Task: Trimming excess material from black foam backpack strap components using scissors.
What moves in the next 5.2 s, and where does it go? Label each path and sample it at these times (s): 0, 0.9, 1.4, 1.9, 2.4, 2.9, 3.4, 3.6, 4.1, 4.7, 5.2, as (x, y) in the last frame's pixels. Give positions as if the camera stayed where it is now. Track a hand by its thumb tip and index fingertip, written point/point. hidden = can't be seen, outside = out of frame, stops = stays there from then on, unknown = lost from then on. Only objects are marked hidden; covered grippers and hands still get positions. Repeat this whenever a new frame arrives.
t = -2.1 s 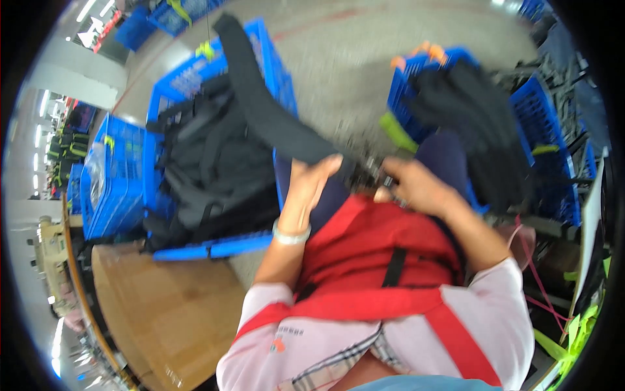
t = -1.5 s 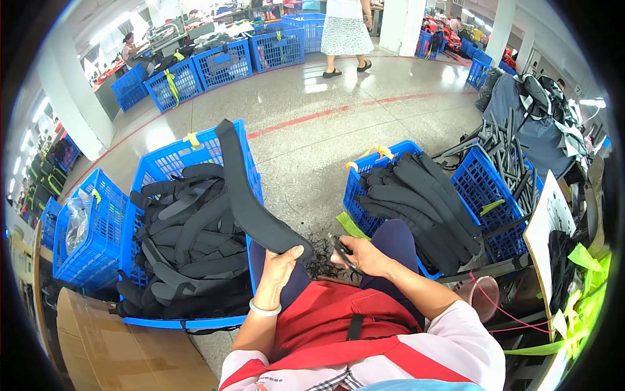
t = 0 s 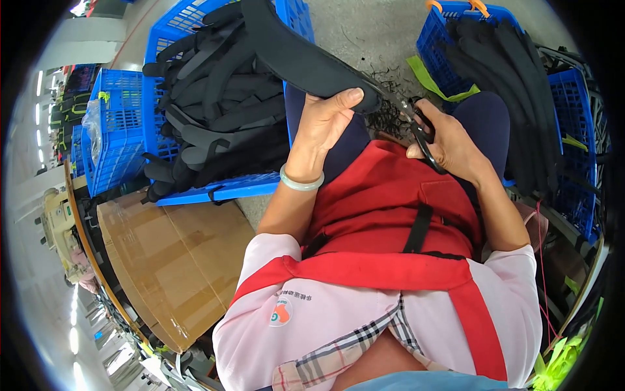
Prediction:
black-handled scissors: (408, 112) (405, 87) (422, 99) (419, 132) (419, 129) (401, 107) (470, 93) (416, 109) (392, 105) (390, 107) (428, 87)
curved black foam strap with webbing tab: (278, 47) (301, 45) (302, 53) (304, 56) (308, 60) (317, 36) (321, 77) (340, 91) (330, 85) (330, 87) (344, 82)
left hand: (358, 93)/(346, 75) (381, 110)/(379, 90) (358, 96)/(350, 80) (366, 101)/(356, 85) (366, 101)/(358, 86) (378, 101)/(372, 85) (325, 76)/(320, 67) (338, 87)/(333, 75) (347, 100)/(342, 84) (348, 102)/(342, 84) (352, 92)/(348, 79)
right hand: (403, 146)/(418, 121) (391, 125)/(400, 119) (412, 142)/(424, 122) (414, 178)/(429, 142) (409, 164)/(430, 142) (393, 131)/(404, 125) (455, 122)/(451, 120) (417, 133)/(417, 113) (394, 140)/(404, 110) (391, 133)/(401, 114) (407, 111)/(422, 106)

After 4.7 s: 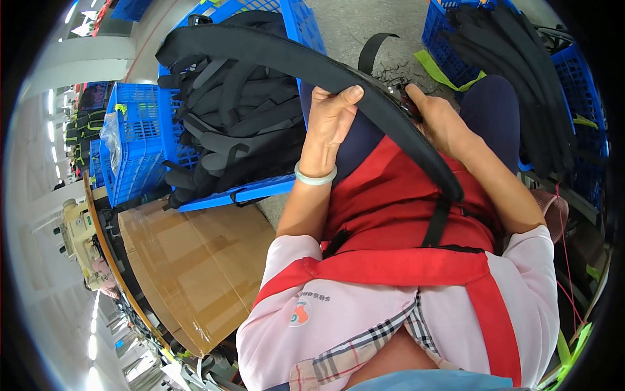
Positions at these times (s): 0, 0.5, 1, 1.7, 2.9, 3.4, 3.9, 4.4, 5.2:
black-handled scissors: (400, 96) (433, 72) (413, 92) (427, 75) (514, 90) (533, 92) (513, 64) (513, 58) (531, 59)
curved black foam strap with webbing tab: (340, 80) (353, 74) (361, 75) (373, 77) (530, 77) (534, 79) (531, 70) (527, 58) (535, 70)
left hand: (358, 92)/(351, 76) (362, 83)/(355, 71) (374, 86)/(369, 71) (374, 77)/(373, 63) (435, 79)/(437, 72) (442, 97)/(447, 89) (443, 106)/(448, 99) (442, 105)/(449, 99) (436, 107)/(440, 97)
right hand: (404, 121)/(411, 102) (416, 98)/(430, 91) (421, 132)/(428, 101) (415, 106)/(421, 91) (510, 98)/(523, 95) (534, 99)/(540, 96) (516, 72)/(520, 65) (516, 69)/(521, 61) (524, 70)/(530, 73)

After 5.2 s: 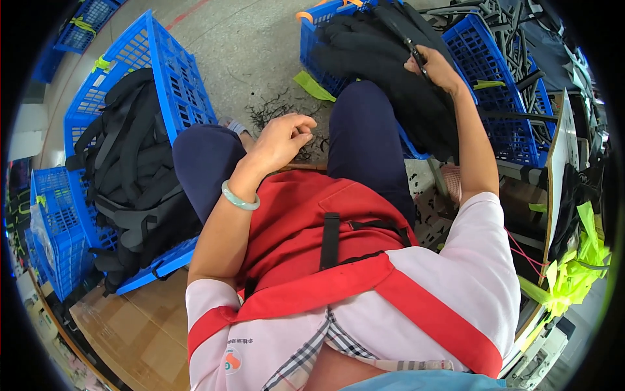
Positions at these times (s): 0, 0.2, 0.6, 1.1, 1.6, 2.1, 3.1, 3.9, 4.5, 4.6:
black-handled scissors: (412, 49) (413, 35) (393, 51) (403, 75) (422, 73) (382, 61) (276, 136) (255, 129) (257, 118) (265, 109)
curved black foam strap: hidden hidden hidden hidden (190, 181) (133, 193) (205, 128) (193, 123) (188, 116) (189, 110)
left hand: (308, 138)/(311, 126) (307, 138)/(311, 128) (299, 126)/(303, 115) (163, 180)/(163, 175) (185, 195)/(185, 191) (123, 201)/(123, 180) (214, 140)/(211, 129) (209, 127)/(203, 120) (216, 122)/(210, 113) (223, 116)/(216, 107)
right hand: (405, 64)/(412, 64) (411, 49)/(420, 48) (381, 58)/(392, 53) (401, 81)/(416, 74) (420, 78)/(427, 69) (364, 63)/(364, 63) (268, 166)/(278, 151) (253, 165)/(264, 126) (252, 147)/(268, 126) (257, 135)/(273, 116)

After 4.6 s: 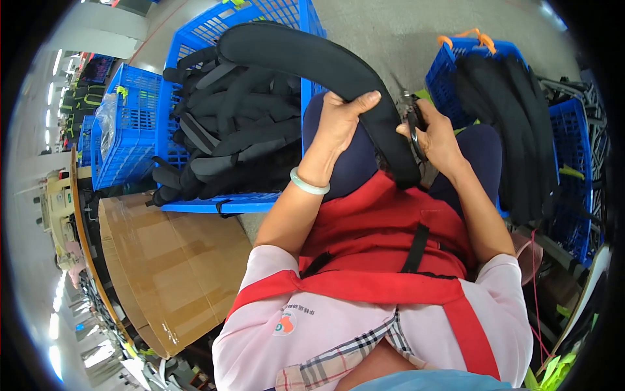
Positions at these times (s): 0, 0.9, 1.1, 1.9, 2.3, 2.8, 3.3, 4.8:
black-handled scissors: (409, 109) (546, 136) (586, 174) (486, 121) (419, 101) (415, 140) (417, 135) (414, 149)
curved black foam strap: (347, 74) (483, 116) (513, 112) (334, 63) (302, 51) (305, 62) (301, 59) (357, 119)
left hand: (376, 95)/(373, 85) (438, 137)/(439, 148) (468, 160)/(469, 169) (362, 88)/(358, 73) (380, 110)/(376, 91) (368, 111)/(363, 90) (376, 121)/(373, 101) (365, 121)/(361, 107)
right hand: (396, 127)/(411, 118) (525, 108)/(535, 105) (574, 133)/(580, 145) (446, 124)/(454, 121) (390, 124)/(398, 119) (399, 172)/(411, 149) (404, 171)/(419, 148) (412, 176)/(421, 149)

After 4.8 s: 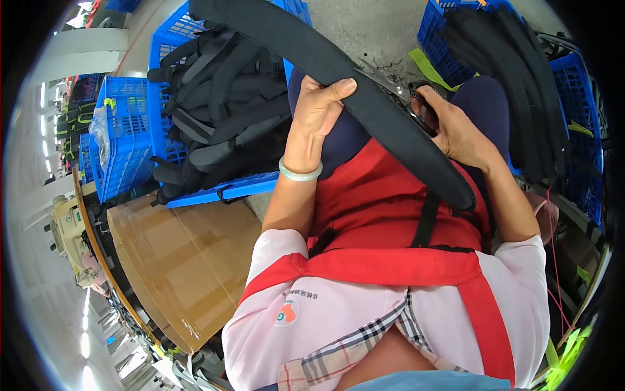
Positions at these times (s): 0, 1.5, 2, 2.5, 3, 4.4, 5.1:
black-handled scissors: (411, 106) (407, 103) (397, 97) (395, 94) (400, 94) (389, 85) (384, 81)
curved black foam strap: (344, 80) (350, 86) (349, 87) (352, 90) (351, 89) (355, 91) (352, 98)
left hand: (353, 82)/(345, 68) (354, 83)/(346, 71) (353, 84)/(346, 73) (353, 85)/(347, 74) (337, 68)/(332, 61) (342, 77)/(337, 66) (327, 70)/(320, 56)
right hand: (413, 135)/(420, 105) (409, 122)/(413, 102) (398, 124)/(404, 97) (401, 129)/(408, 97) (399, 116)/(405, 101) (390, 110)/(397, 95) (392, 111)/(394, 81)

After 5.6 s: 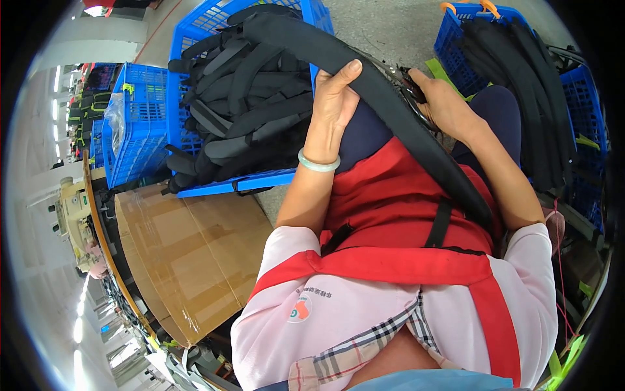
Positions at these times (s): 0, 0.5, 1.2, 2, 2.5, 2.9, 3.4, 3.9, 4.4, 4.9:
black-handled scissors: (402, 79) (393, 72) (387, 67) (378, 63) (374, 64) (367, 59) (394, 61) (570, 109) (539, 131) (534, 115)
curved black foam strap: (381, 98) (385, 105) (384, 104) (385, 106) (385, 108) (387, 108) (392, 112) (538, 59) (538, 88) (538, 88)
left hand: (357, 65)/(352, 53) (341, 55)/(335, 49) (338, 55)/(333, 47) (328, 48)/(321, 42) (328, 49)/(321, 43) (329, 49)/(324, 41) (337, 44)/(333, 34) (360, 43)/(369, 34) (370, 53)/(377, 43) (372, 57)/(380, 46)
right hand: (409, 100)/(412, 84) (401, 92)/(406, 77) (402, 91)/(399, 67) (388, 82)/(387, 66) (380, 85)/(378, 69) (371, 74)/(372, 63) (373, 69)/(383, 65) (568, 88)/(564, 87) (533, 112)/(530, 112) (523, 112)/(525, 117)

